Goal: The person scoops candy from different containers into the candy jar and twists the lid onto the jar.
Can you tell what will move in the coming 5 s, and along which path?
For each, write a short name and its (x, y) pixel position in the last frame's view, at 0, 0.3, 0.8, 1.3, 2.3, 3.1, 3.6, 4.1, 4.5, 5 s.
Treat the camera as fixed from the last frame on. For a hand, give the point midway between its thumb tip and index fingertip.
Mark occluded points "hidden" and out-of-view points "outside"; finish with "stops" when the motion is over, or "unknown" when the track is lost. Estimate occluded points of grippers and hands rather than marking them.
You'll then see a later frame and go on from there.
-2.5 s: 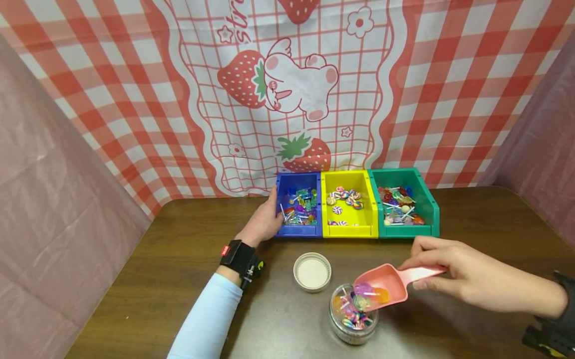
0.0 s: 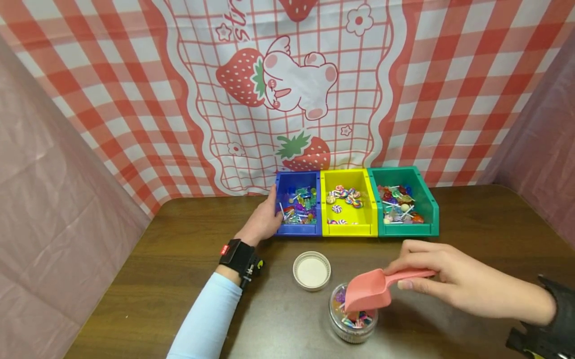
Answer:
pink plastic scoop: (375, 288) (378, 298) (372, 281) (373, 282) (372, 284) (382, 248) (410, 208) (416, 212) stops
right hand: (399, 281) (399, 285) (401, 269) (402, 274) (397, 277) (412, 246) (435, 218) (436, 221) (430, 237) (425, 241)

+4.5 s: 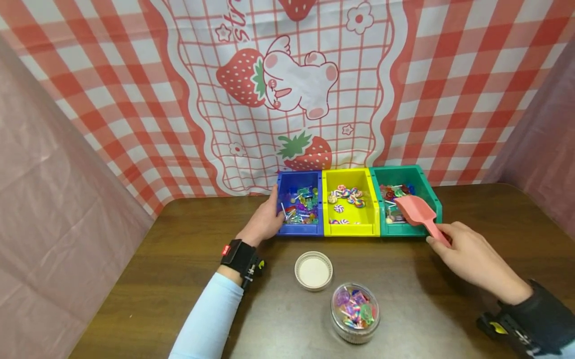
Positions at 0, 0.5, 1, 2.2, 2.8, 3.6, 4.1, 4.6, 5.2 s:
round cream jar lid: (314, 271) (314, 271) (314, 271) (314, 271) (315, 272) (322, 267) (332, 246) (342, 251) (358, 276)
left hand: (286, 197) (286, 197) (286, 197) (315, 218) (334, 268) (339, 273) (348, 244) (346, 251) (347, 288)

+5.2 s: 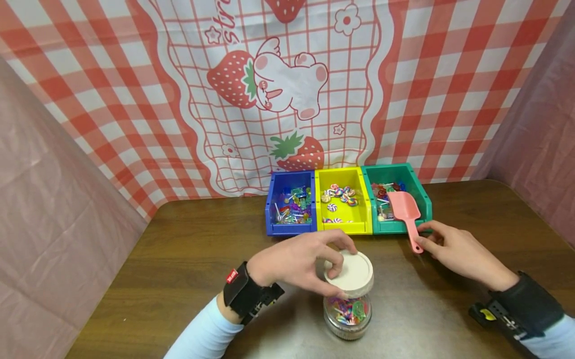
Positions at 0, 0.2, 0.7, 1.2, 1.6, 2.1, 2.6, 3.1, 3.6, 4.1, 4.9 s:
round cream jar lid: (349, 273) (352, 287) (350, 302) stops
left hand: (339, 285) (340, 301) (342, 317) (359, 313) (353, 295) (349, 295) (346, 308) stops
right hand: (418, 234) (418, 234) (418, 234) (423, 231) (431, 224) (383, 277) (350, 315) (353, 326) (353, 327) (347, 325) (345, 311)

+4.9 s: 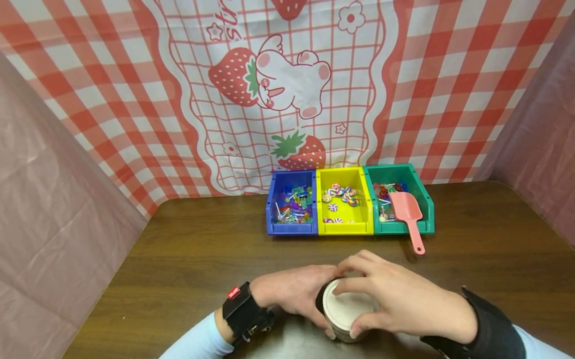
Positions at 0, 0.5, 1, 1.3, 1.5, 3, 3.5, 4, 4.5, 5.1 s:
right hand: (346, 313) (355, 322) (352, 322) (347, 321) (343, 318) (353, 322) (347, 315) (359, 321) (356, 325) (348, 323)

